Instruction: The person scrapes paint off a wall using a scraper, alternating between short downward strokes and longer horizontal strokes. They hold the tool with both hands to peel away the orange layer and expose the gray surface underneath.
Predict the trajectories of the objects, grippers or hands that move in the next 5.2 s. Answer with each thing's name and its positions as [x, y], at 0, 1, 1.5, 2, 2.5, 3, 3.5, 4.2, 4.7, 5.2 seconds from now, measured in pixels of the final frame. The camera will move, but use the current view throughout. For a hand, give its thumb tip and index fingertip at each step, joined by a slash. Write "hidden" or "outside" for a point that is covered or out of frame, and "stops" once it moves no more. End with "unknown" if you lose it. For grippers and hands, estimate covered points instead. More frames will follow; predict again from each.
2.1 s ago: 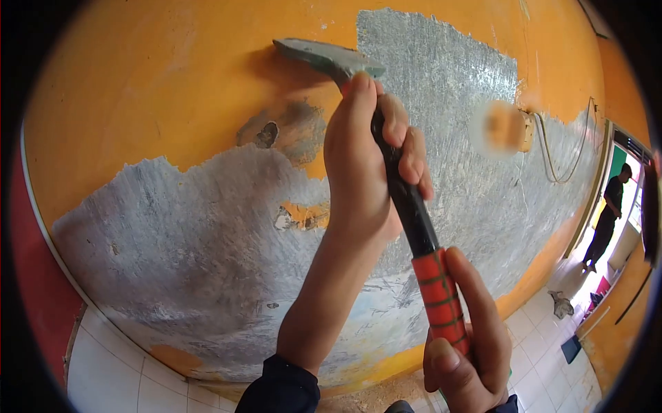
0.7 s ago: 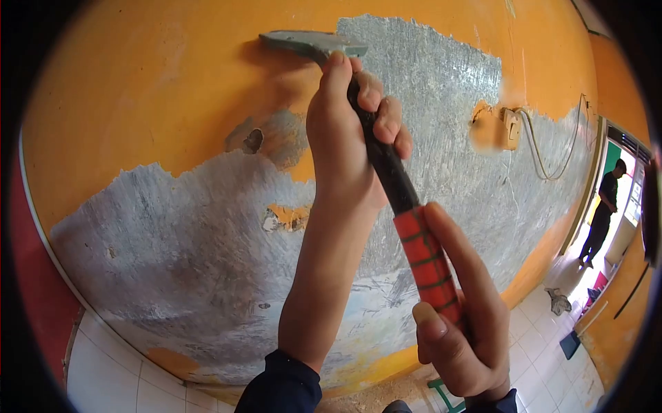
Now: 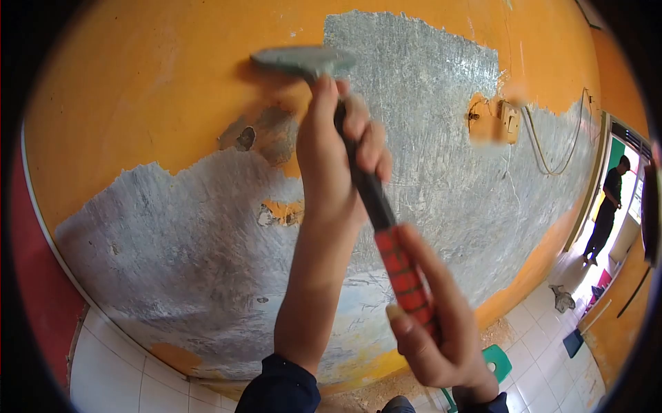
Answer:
paint scraper with orange and black handle: [364, 178] [363, 261] [364, 257] [365, 260] [353, 263] [358, 263] [365, 267] [365, 245] [372, 240] [373, 206]
left hand: [315, 85]/[344, 94] [363, 243]/[361, 219] [360, 232]/[365, 211] [354, 224]/[368, 204] [347, 219]/[366, 203] [351, 215]/[376, 203] [357, 212]/[381, 203] [352, 173]/[379, 169] [359, 160]/[386, 160] [357, 121]/[389, 127]
right hand: [398, 322]/[409, 242] [377, 349]/[385, 313] [379, 344]/[380, 306] [375, 346]/[379, 307] [349, 354]/[365, 310] [363, 358]/[375, 311] [373, 358]/[372, 306] [377, 340]/[377, 281] [392, 340]/[385, 276] [397, 318]/[387, 254]

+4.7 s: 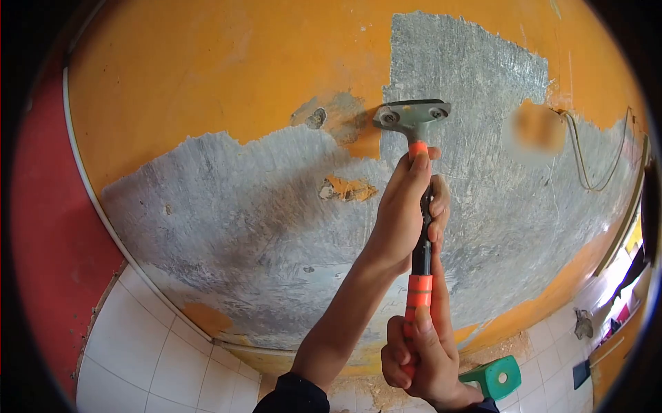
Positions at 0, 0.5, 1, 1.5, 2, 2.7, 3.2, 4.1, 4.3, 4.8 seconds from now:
paint scraper with orange and black handle: [425, 219] [431, 189] [438, 172] [433, 191] [432, 190] [437, 170] [436, 162] [448, 139] [448, 121] [439, 155]
left hand: [422, 149]/[443, 152] [423, 115]/[448, 123] [422, 88]/[449, 103] [418, 105]/[444, 118] [418, 102]/[445, 113] [417, 75]/[444, 94] [418, 69]/[444, 86] [427, 54]/[451, 71] [421, 33]/[446, 48] [415, 63]/[441, 77]
right hand: [431, 308]/[431, 254] [440, 285]/[436, 234] [460, 265]/[446, 208] [451, 285]/[443, 223] [441, 284]/[439, 221] [460, 274]/[447, 202] [450, 268]/[446, 199] [487, 239]/[467, 169] [489, 211]/[465, 150] [465, 266]/[454, 188]

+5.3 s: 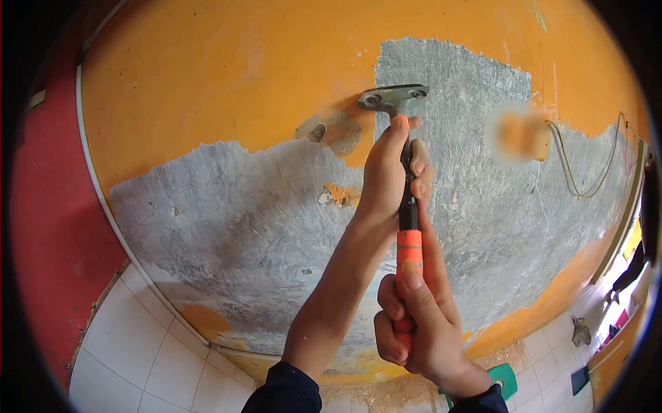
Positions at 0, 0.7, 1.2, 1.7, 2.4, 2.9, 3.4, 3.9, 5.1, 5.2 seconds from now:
paint scraper with orange and black handle: [409, 188] [393, 258] [401, 248] [398, 242] [397, 223] [398, 212] [400, 198] [397, 200] [397, 179] [395, 182]
left hand: [395, 112]/[422, 124] [387, 225]/[407, 221] [388, 214]/[413, 215] [389, 206]/[410, 202] [393, 187]/[414, 184] [391, 171]/[412, 170] [389, 152]/[412, 150] [391, 154]/[414, 151] [391, 122]/[413, 125] [388, 121]/[411, 125]
right hand: [415, 264]/[419, 217] [383, 351]/[403, 316] [398, 338]/[413, 304] [388, 339]/[410, 303] [388, 322]/[412, 280] [394, 317]/[419, 270] [391, 318]/[421, 269] [394, 301]/[425, 250] [401, 282]/[427, 225] [396, 285]/[424, 227]

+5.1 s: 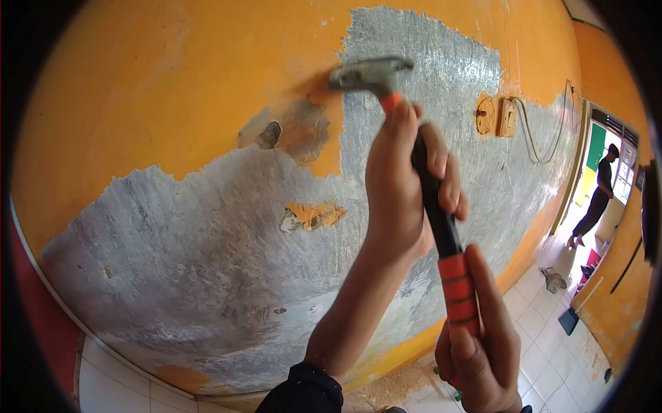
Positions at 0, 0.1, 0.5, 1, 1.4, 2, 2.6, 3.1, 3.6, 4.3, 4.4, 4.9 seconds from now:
paint scraper with orange and black handle: [430, 191] [428, 196] [433, 169] [437, 151] [447, 167] [431, 187] [388, 270] [390, 273] [381, 282] [382, 264] stops
left hand: [397, 107]/[432, 110] [396, 105]/[432, 110] [392, 83]/[425, 88] [396, 68]/[429, 78] [404, 73]/[432, 93] [399, 103]/[430, 111] [373, 237]/[405, 237] [367, 236]/[402, 245] [359, 241]/[392, 254] [361, 223]/[394, 237] stops
right hand: [474, 335]/[475, 248] [462, 338]/[470, 251] [470, 324]/[477, 229] [473, 303]/[482, 214] [486, 306]/[491, 224] [457, 326]/[470, 247] [386, 382]/[410, 339] [400, 380]/[414, 349] [374, 396]/[393, 356] [379, 394]/[403, 345] [384, 390]/[405, 345] [386, 394]/[403, 339]

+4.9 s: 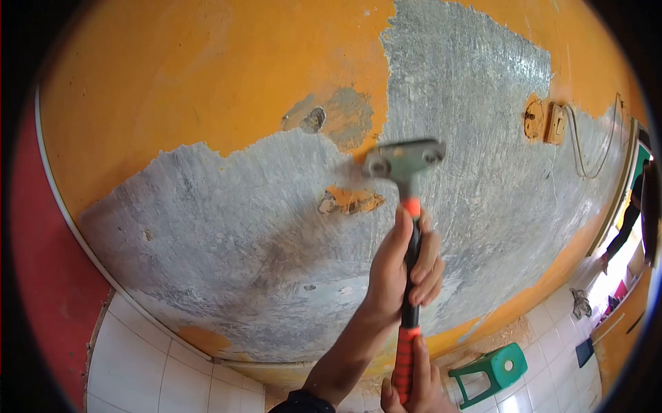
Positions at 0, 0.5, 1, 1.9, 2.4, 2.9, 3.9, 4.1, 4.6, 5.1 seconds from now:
paint scraper with orange and black handle: [413, 256] [413, 250] [424, 234] [434, 221] [432, 218] [436, 226] [446, 220] [446, 207] [441, 195] [436, 216]
left hand: [394, 213]/[428, 229] [393, 199]/[432, 214] [401, 176]/[441, 194] [408, 154]/[454, 170] [406, 150]/[453, 163] [411, 153]/[458, 165] [416, 145]/[461, 161] [406, 130]/[453, 152] [410, 127]/[456, 142] [407, 142]/[454, 159]
right hand: [388, 386]/[417, 335] [393, 377]/[422, 324] [405, 377]/[434, 319] [420, 376]/[454, 306] [412, 376]/[450, 306] [419, 380]/[458, 308] [433, 386]/[469, 306] [432, 375]/[472, 298] [427, 372]/[455, 299] [417, 382]/[452, 311]

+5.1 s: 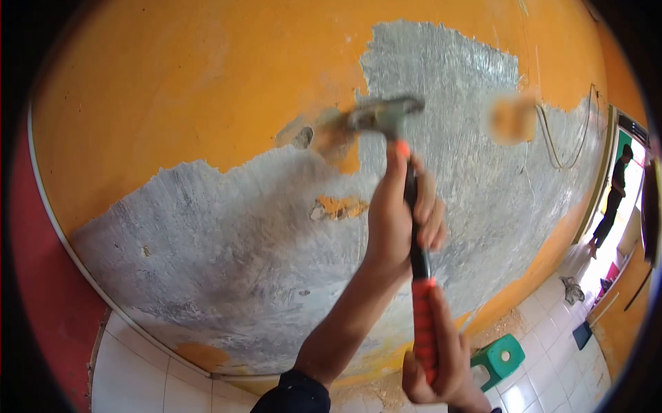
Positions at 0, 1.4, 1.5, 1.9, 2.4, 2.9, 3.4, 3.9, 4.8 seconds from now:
paint scraper with orange and black handle: [414, 212] [423, 182] [420, 192] [420, 170] [433, 153] [424, 162] [433, 150] [424, 197] [397, 270]
left hand: [386, 153]/[426, 164] [385, 117]/[425, 127] [387, 126]/[426, 139] [386, 96]/[424, 114] [404, 81]/[438, 101] [394, 88]/[427, 105] [402, 76]/[437, 96] [393, 129]/[429, 153] [380, 231]/[405, 242]
right hand: [416, 361]/[437, 293] [432, 353]/[456, 267] [431, 356]/[456, 274] [418, 326]/[450, 247] [438, 331]/[471, 232] [432, 327]/[457, 240] [452, 321]/[481, 227] [427, 341]/[453, 270] [394, 362]/[416, 327]

